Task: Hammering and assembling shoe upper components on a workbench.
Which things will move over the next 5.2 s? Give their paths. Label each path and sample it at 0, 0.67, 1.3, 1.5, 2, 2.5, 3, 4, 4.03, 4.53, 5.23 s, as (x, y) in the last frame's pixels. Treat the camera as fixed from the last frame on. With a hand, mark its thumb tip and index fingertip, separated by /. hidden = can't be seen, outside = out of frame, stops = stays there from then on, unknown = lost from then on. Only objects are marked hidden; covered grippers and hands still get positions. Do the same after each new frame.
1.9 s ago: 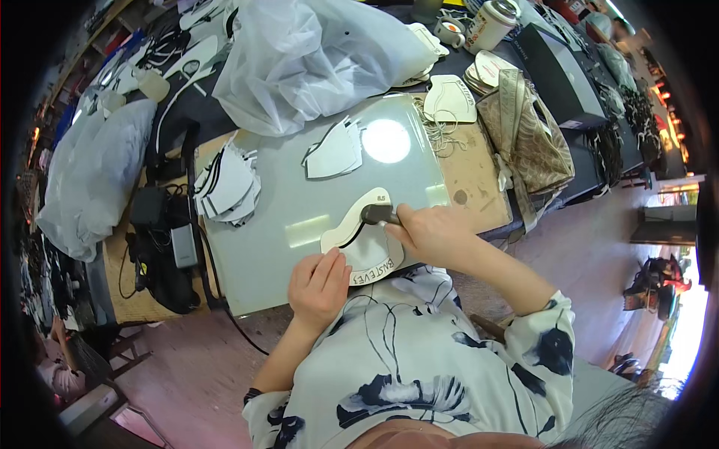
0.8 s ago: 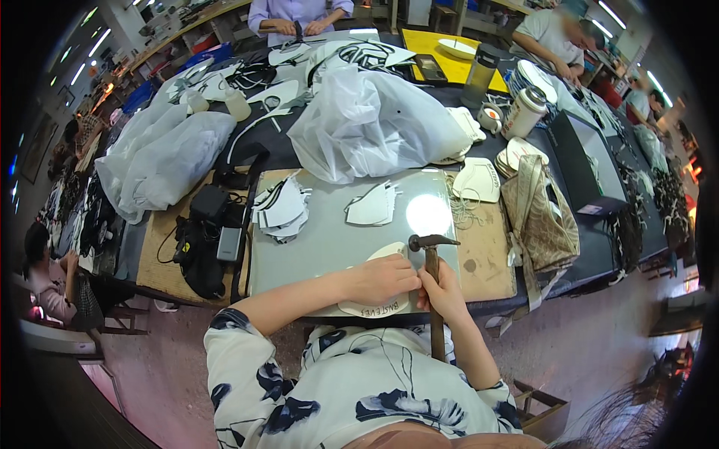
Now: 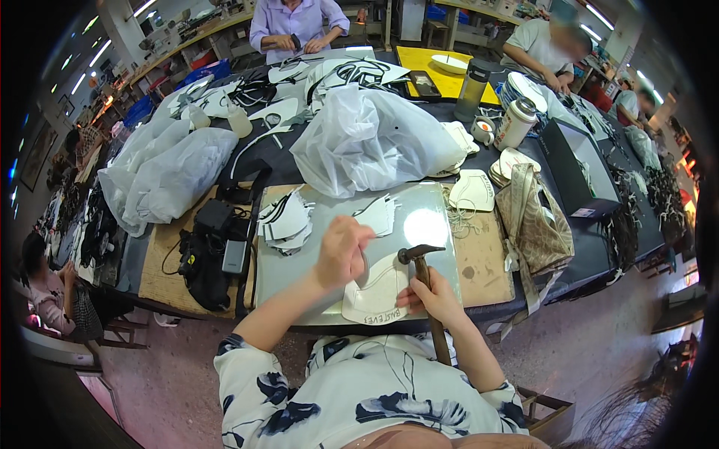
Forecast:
wooden-handled hammer: (427, 288) (411, 274) (431, 278) (430, 280) (428, 280) (429, 280) (428, 279) (417, 298) (417, 298) (416, 298) (444, 278)
white shoe piece with black trim: (380, 292) (378, 242) hidden hidden hidden hidden hidden hidden hidden hidden hidden
white shoe piece with black trim: hidden hidden (375, 215) (374, 217) (376, 285) (380, 291) (381, 291) (378, 294) (378, 294) (377, 295) (384, 288)
left hand: (365, 249)/(377, 243) (370, 250)/(369, 247) (372, 220)/(362, 203) (371, 221)/(360, 207) (380, 294)/(376, 274) (383, 299)/(375, 280) (380, 298)/(377, 278) (360, 298)/(353, 283) (360, 299)/(353, 283) (359, 301)/(354, 283) (389, 338)/(387, 299)
right hand: (409, 282)/(411, 280) (384, 274)/(398, 258) (408, 267)/(418, 265) (407, 268)/(418, 266) (405, 269)/(416, 267) (404, 268)/(416, 267) (402, 269)/(415, 267) (402, 291)/(405, 289) (402, 291)/(405, 289) (401, 291)/(404, 289) (426, 277)/(434, 273)

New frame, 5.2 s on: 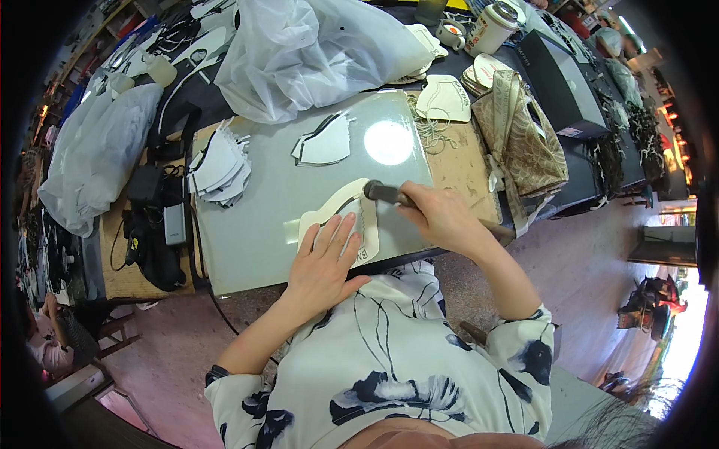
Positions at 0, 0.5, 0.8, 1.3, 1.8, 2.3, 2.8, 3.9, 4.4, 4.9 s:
left hand: (364, 281)/(355, 237) (362, 268)/(351, 231) (342, 213)/(340, 200) (347, 212)/(348, 204) (348, 224)/(354, 210) (354, 222)/(356, 210) (349, 233)/(351, 213) (350, 237)/(349, 220) (349, 235)/(348, 220) (341, 235)/(343, 225)
right hand: (398, 207)/(406, 200) (381, 216)/(403, 209) (383, 220)/(405, 213) (387, 218)/(411, 212) (389, 218)/(412, 213) (390, 217)/(413, 208) (389, 213)/(412, 207) (381, 219)/(405, 212) (383, 213)/(408, 209) (388, 215)/(410, 210)

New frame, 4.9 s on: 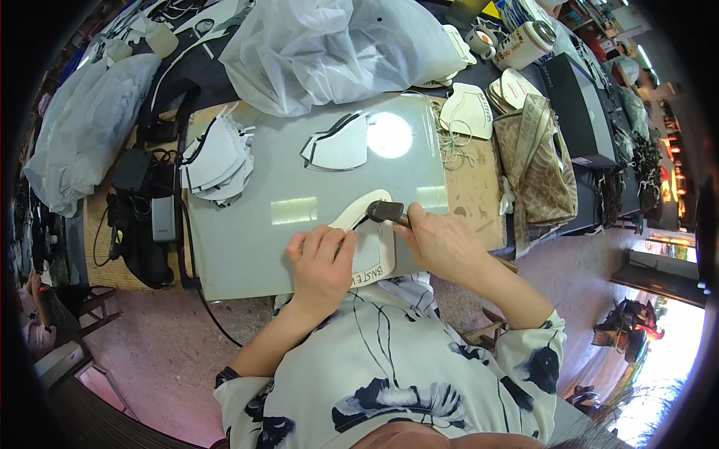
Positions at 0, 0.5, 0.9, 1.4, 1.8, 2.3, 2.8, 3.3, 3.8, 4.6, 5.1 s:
wooden-handled hammer: (427, 228) (417, 237) (419, 234) (415, 239) (416, 238) (410, 243) (414, 242) (402, 244) (401, 248) (397, 252) (388, 248)
left hand: (347, 246)/(350, 236) (350, 246)/(352, 235) (343, 248)/(347, 240) (346, 248)/(348, 239) (339, 255)/(343, 247) (342, 251)/(343, 246) (330, 257)/(335, 249) (332, 258)/(336, 249) (332, 259)/(334, 252) (327, 263)/(329, 249) (323, 262)/(321, 256)
right hand: (398, 231)/(421, 227) (386, 238)/(411, 231) (389, 238)/(411, 230) (384, 243)/(408, 237) (386, 244)/(409, 235) (379, 246)/(404, 240) (382, 247)/(403, 241) (374, 254)/(396, 245) (372, 256)/(393, 247) (369, 262)/(392, 252) (355, 252)/(376, 243)

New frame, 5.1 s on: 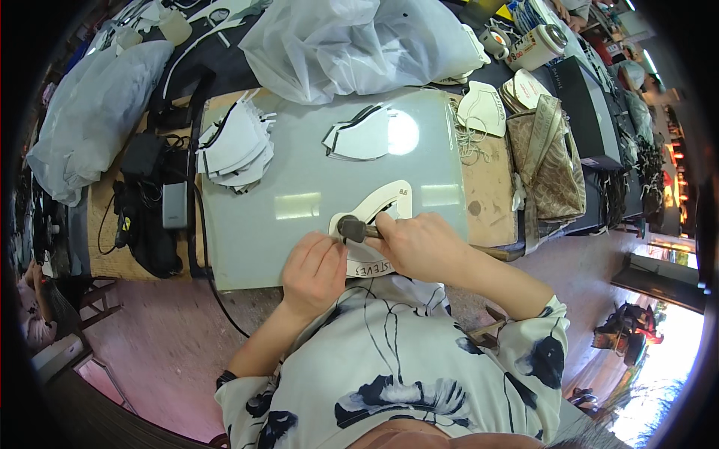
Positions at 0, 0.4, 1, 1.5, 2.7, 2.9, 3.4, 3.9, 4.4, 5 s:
wooden-handled hammer: (407, 239) (398, 239) (439, 213) (446, 218) (413, 226) (412, 225) (416, 222) (421, 223) (420, 208) (421, 205)
white shoe piece with black trim: (373, 241) (368, 247) (378, 238) (381, 236) (376, 236) (383, 237) (277, 169) (244, 139) stops
left hand: (340, 252)/(339, 245) (338, 253)/(337, 244) (348, 257)/(349, 235) (349, 253)/(344, 229) (339, 231)/(336, 228) (349, 233)/(349, 230) (235, 179)/(223, 165) (261, 149)/(243, 136) (359, 139)/(340, 114) (370, 136)/(354, 115)
right hand: (374, 243)/(395, 233) (372, 244)/(393, 235) (408, 213)/(430, 213) (414, 216)/(436, 216) (399, 202)/(396, 218) (399, 202)/(396, 218) (404, 199)/(398, 213) (411, 191)/(404, 207) (408, 181)/(401, 195) (406, 178)/(402, 194)

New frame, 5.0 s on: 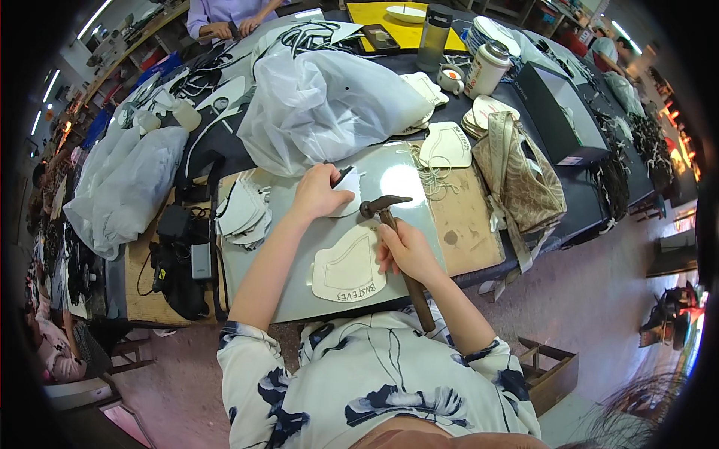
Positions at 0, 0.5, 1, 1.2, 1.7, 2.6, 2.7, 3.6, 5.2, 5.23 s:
wooden-handled hammer: (400, 247) (401, 250) (399, 253) (399, 254) (400, 253) (390, 265) (390, 265) (418, 251) (414, 258) (415, 258)
white shoe piece with black trim: (345, 192) (346, 259) (353, 264) (352, 263) (354, 263) (345, 268) (346, 268) (352, 275) stops
left hand: (351, 197)/(337, 182) (351, 264)/(345, 241) (355, 274)/(346, 251) (352, 270)/(343, 248) (355, 272)/(346, 249) (327, 269)/(317, 246) (326, 268)/(318, 247) (349, 302)/(352, 284) (345, 260)/(344, 250) (348, 260)/(347, 251)
right hand: (381, 226)/(383, 241) (382, 227)/(382, 241) (380, 230)/(382, 244) (379, 230)/(382, 244) (380, 229)/(382, 243) (370, 248)/(371, 256) (370, 249)/(371, 255) (396, 251)/(412, 250) (389, 262)/(410, 258) (388, 262)/(409, 259)

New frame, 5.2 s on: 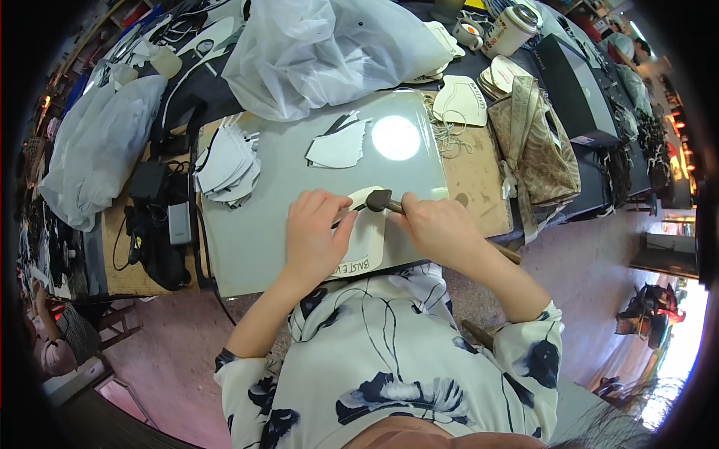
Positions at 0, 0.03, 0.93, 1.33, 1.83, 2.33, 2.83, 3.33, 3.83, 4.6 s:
left hand: (346, 216)/(345, 205) (348, 215)/(347, 205) (355, 226)/(361, 216) (353, 232)/(357, 217) (354, 228)/(356, 216) (349, 232)/(354, 219) (352, 236)/(355, 218) (347, 237)/(349, 225) (347, 242)/(352, 224) (343, 244)/(345, 234)
right hand: (394, 219)/(417, 216) (394, 220)/(417, 217) (390, 223)/(416, 219) (392, 221)/(416, 216) (391, 222)/(416, 220) (390, 222)/(415, 220) (389, 223)/(414, 220) (387, 224)/(413, 222) (389, 223)/(414, 222) (381, 231)/(406, 226)

